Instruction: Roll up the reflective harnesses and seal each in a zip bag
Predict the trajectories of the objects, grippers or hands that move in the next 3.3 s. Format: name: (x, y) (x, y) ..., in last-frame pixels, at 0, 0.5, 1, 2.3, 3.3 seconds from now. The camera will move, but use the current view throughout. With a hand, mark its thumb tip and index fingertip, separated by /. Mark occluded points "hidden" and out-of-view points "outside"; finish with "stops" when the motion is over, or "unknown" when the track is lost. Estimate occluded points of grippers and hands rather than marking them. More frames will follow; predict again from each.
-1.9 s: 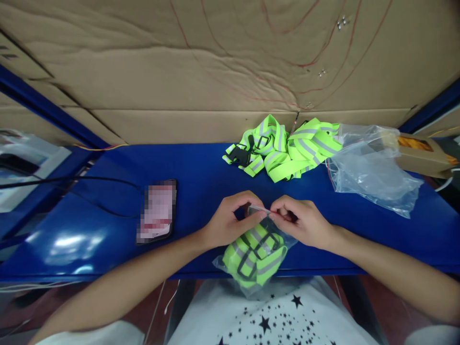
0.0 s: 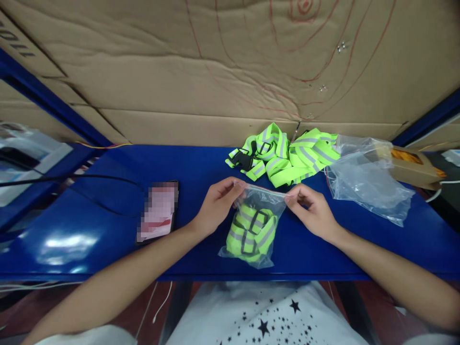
clear zip bag with rolled neon harness: (253, 226) (273, 204) hidden (194, 153) (194, 153)
neon reflective harness with black buckle: (259, 151) (259, 151) (259, 151) (254, 152) (249, 183)
left hand: (248, 183)/(246, 192) (266, 222)/(260, 183) unknown
right hand: (286, 198)/(289, 203) (302, 180)/(304, 184) (285, 195)/(281, 187) (249, 166)/(253, 157) (265, 221)/(265, 208)

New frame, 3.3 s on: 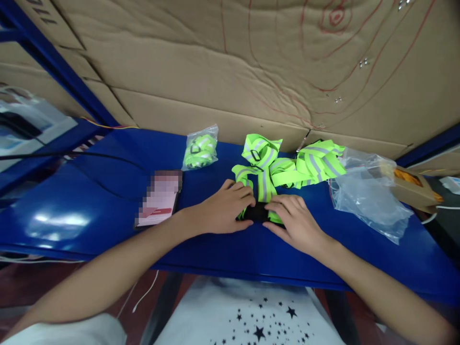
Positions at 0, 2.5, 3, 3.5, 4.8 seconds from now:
neon reflective harness with black buckle: (259, 182) hidden hidden (318, 218) (286, 215)

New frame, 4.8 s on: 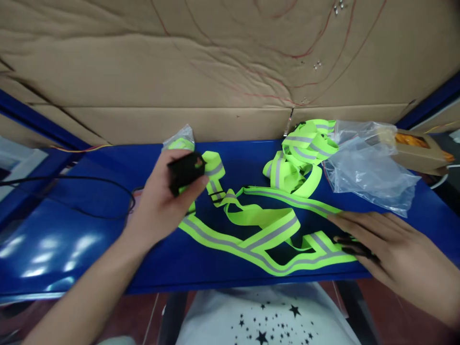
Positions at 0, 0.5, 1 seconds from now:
neon reflective harness with black buckle: (255, 228) (256, 232) (263, 242)
left hand: (208, 181)/(198, 162) (187, 271)/(212, 246) (196, 268)/(240, 234)
right hand: (350, 245)/(327, 219) (341, 219)/(345, 201) (325, 255)/(317, 237)

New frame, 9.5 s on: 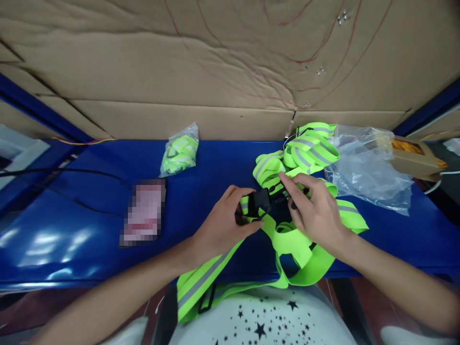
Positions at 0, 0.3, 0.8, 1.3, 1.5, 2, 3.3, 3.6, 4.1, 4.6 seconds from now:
neon reflective harness with black buckle: (280, 238) (280, 238) (277, 236) (281, 240) (282, 238) (269, 219) (263, 223) (257, 223) (255, 238) (251, 236)
left hand: (262, 221)/(258, 196) (262, 222)/(256, 198) (262, 206)/(254, 172) (276, 256)/(278, 174) (260, 253)/(268, 155) (271, 177)/(272, 164) (267, 201)/(263, 183) (264, 196)/(263, 172) (267, 199)/(270, 195) (273, 229)/(277, 221)
right hand: (294, 198)/(281, 176) (292, 199)/(277, 179) (282, 216)/(279, 160) (293, 224)/(289, 185) (310, 212)/(305, 166) (273, 146)/(268, 158) (245, 177)/(252, 189) (257, 168)/(265, 192) (246, 204)/(232, 160) (249, 165)/(281, 179)

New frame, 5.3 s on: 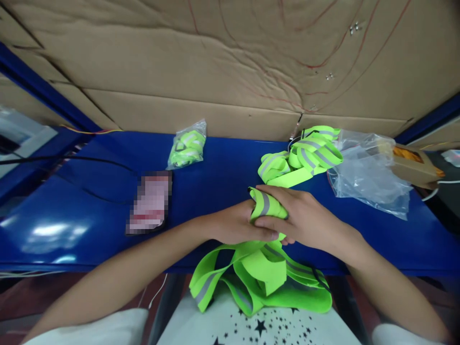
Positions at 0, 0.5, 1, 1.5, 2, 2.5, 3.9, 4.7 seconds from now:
neon reflective harness with black buckle: (262, 251) (270, 242) (264, 242) (276, 212) (294, 179) (291, 190) (271, 195) (269, 220)
left hand: (285, 243)/(293, 242) (285, 239)/(295, 246) (285, 223)/(289, 235) (284, 226)/(289, 204) (268, 175)/(273, 188) (255, 181)/(278, 212) (289, 217)/(288, 207) (285, 240)/(300, 246)
right hand: (257, 221)/(254, 189) (279, 191)/(282, 205) (267, 199)/(260, 185) (295, 175)/(300, 147) (340, 136)/(324, 142) (347, 137)/(330, 138) (275, 174)/(264, 151) (275, 185)/(272, 185)

